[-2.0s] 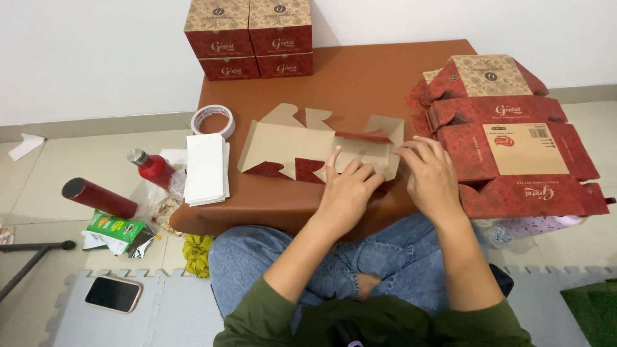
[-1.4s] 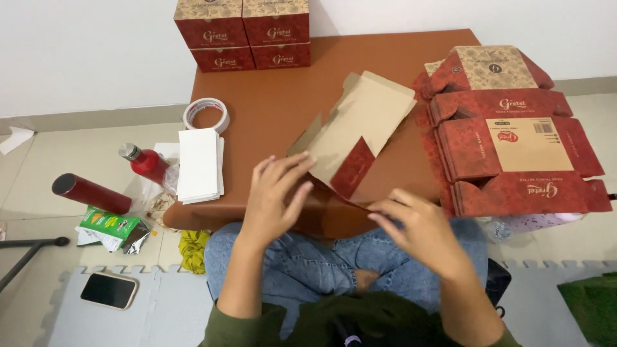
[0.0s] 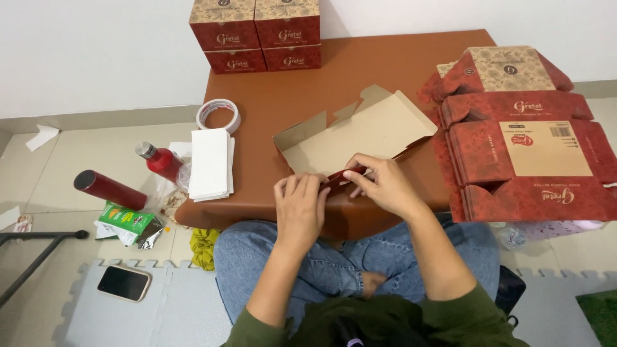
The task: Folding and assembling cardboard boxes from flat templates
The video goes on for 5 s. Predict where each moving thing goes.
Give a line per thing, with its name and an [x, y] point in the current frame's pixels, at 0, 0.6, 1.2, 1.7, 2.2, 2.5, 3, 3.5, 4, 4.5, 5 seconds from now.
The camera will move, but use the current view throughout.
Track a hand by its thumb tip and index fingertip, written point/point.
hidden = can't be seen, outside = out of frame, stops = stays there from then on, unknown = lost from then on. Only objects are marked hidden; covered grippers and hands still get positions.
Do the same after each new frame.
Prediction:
red and tan cardboard box: [352, 141] [350, 143] [341, 141] [339, 150] [349, 156] [346, 150] [352, 156] [351, 147] [346, 149] [346, 149] [344, 138]
white paper napkin: [209, 163] [209, 163] [209, 163] [209, 163] [209, 163] [209, 163] [209, 163] [209, 163] [212, 156] [204, 149] [303, 170]
left hand: [330, 188]/[327, 183] [332, 183]/[327, 186] [336, 187]/[332, 187] [299, 177]/[302, 159] [315, 163]/[319, 162] [299, 159]/[305, 158] [326, 170]/[330, 168] [312, 163]/[316, 145] [229, 186]/[215, 179] [195, 165]/[197, 168] [286, 169]/[275, 157]
right hand: [351, 176]/[346, 176] [380, 170]/[374, 173] [349, 174]/[340, 180] [381, 163]/[370, 163] [362, 201]/[361, 198] [365, 196]/[363, 193] [363, 197]/[359, 194] [325, 219]/[327, 176] [357, 194]/[353, 190] [349, 195]/[350, 185] [344, 157]/[340, 136]

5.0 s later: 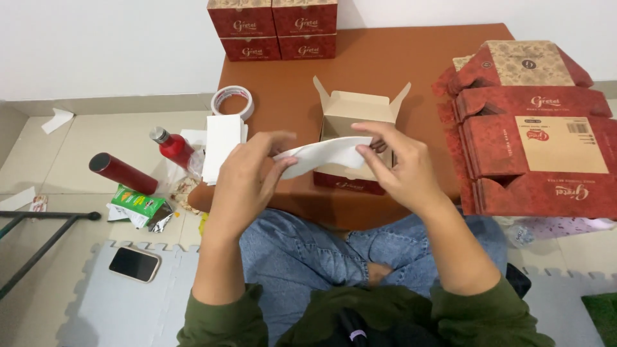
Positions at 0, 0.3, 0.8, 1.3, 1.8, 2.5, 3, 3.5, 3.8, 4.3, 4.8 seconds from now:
red and tan cardboard box: [357, 130] [357, 130] [357, 130] [357, 130] [358, 146] [361, 155] stops
white paper napkin: [325, 154] [356, 141] [353, 163] [352, 156] [364, 168] [364, 168] [364, 168] [364, 168] [364, 168] hidden hidden
left hand: [299, 158]/[290, 145] [323, 134]/[326, 119] [332, 138]/[341, 144] [327, 137]/[330, 139] [341, 114]/[338, 110] [305, 133]/[310, 114] [311, 146]/[309, 119] [321, 162]/[320, 138] [315, 162]/[327, 139] [327, 175]/[326, 162] [326, 177]/[327, 170]
right hand: [358, 148]/[355, 126] [389, 139]/[395, 131] [370, 141]/[367, 152] [376, 144]/[375, 148] [403, 92]/[414, 79] [414, 143]/[414, 103] [403, 146]/[401, 119] [398, 168]/[394, 134] [409, 168]/[400, 145] [397, 179]/[395, 170] [398, 183]/[394, 180]

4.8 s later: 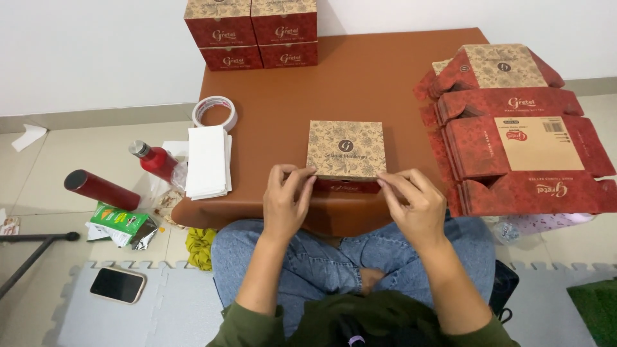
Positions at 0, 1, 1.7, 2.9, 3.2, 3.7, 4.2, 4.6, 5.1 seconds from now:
red and tan cardboard box: [346, 156] [351, 41] [346, 33] [345, 35] stops
left hand: [313, 179]/[314, 171] [325, 78]/[319, 41] [332, 86]/[323, 52] [331, 85]/[320, 57] [332, 82]/[321, 54] [337, 83]/[331, 72] [346, 154]/[344, 134] [344, 171]/[342, 147] [378, 172]/[378, 147]
right hand: [384, 181]/[380, 178] [378, 61]/[376, 49] [361, 72]/[377, 34] [358, 76]/[375, 37] [351, 92]/[384, 55] [346, 197]/[365, 163] [346, 192]/[363, 162] [344, 196]/[359, 164] [471, 205]/[472, 195]

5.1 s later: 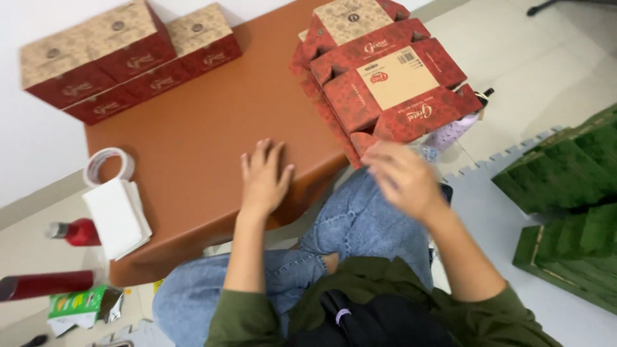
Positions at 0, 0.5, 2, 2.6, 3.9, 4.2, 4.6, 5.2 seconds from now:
flat red and tan box template: [389, 67] [392, 72] outside [435, 25] [247, 142] [256, 139] stops
left hand: [291, 168]/[282, 145] [334, 150]/[330, 124] [343, 75]/[319, 45] [334, 123]/[257, 61] [217, 213]/[216, 210] [224, 194]/[211, 190] [220, 189]/[205, 180] [218, 191]/[206, 183]
right hand: [370, 169]/[366, 159] [386, 158]/[377, 127] outside outside [315, 161]/[317, 153] [304, 154]/[310, 124] [233, 211]/[236, 176] [292, 184]/[296, 149]

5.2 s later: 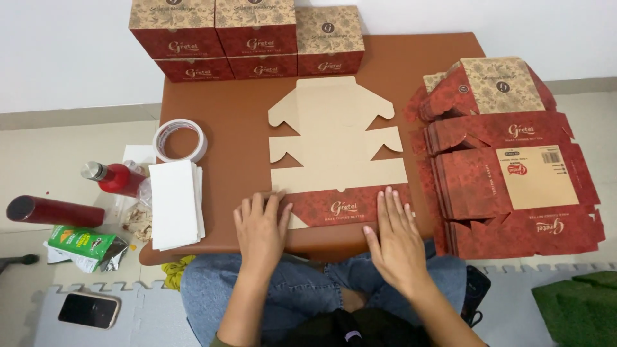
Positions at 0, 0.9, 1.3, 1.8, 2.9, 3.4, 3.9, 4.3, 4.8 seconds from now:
flat red and tan box template: [335, 154] [335, 165] [330, 199] [329, 193] [328, 189] [321, 189] [321, 190] [314, 195] [316, 196]
left hand: [288, 206]/[280, 192] [307, 249]/[282, 206] [264, 241]/[260, 241] [280, 205]/[259, 204] [272, 200]/[257, 201] [267, 199]/[252, 199] [291, 126]/[289, 116] [316, 201]/[310, 170] [317, 201]/[314, 173]
right hand: [366, 228]/[384, 193] [368, 253]/[385, 208] [404, 236]/[419, 204] [383, 207]/[385, 180] [308, 220]/[308, 189] [366, 193]/[360, 171] [328, 241]/[337, 230] [334, 245]/[357, 205] [333, 181]/[351, 153]

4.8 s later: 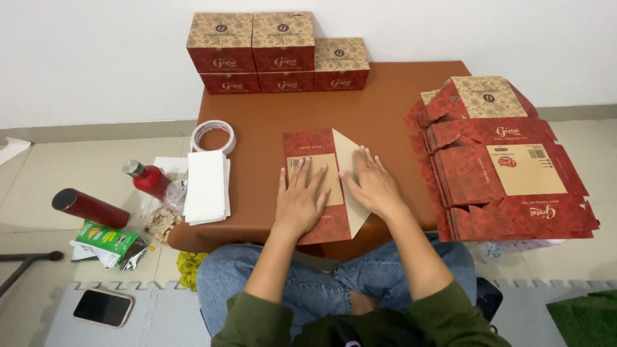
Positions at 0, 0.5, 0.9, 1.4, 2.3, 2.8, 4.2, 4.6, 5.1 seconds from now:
flat red and tan box template: [328, 187] [330, 186] [349, 183] [331, 188] [334, 181] [332, 180] [337, 195] [332, 178] [329, 142]
left hand: [329, 191]/[326, 168] [349, 210]/[352, 197] [342, 193]/[332, 187] [308, 209]/[302, 177] [323, 203]/[328, 180] [323, 204]/[328, 181] [314, 214]/[317, 195] [330, 225]/[333, 197] [331, 201]/[320, 161]
right hand: [342, 173]/[358, 153] [368, 216]/[370, 200] [398, 194]/[400, 183] [346, 191]/[345, 176] [322, 142]/[335, 119] [362, 212]/[370, 180] [372, 230]/[365, 182] [376, 142]/[376, 137] [381, 172]/[372, 155]

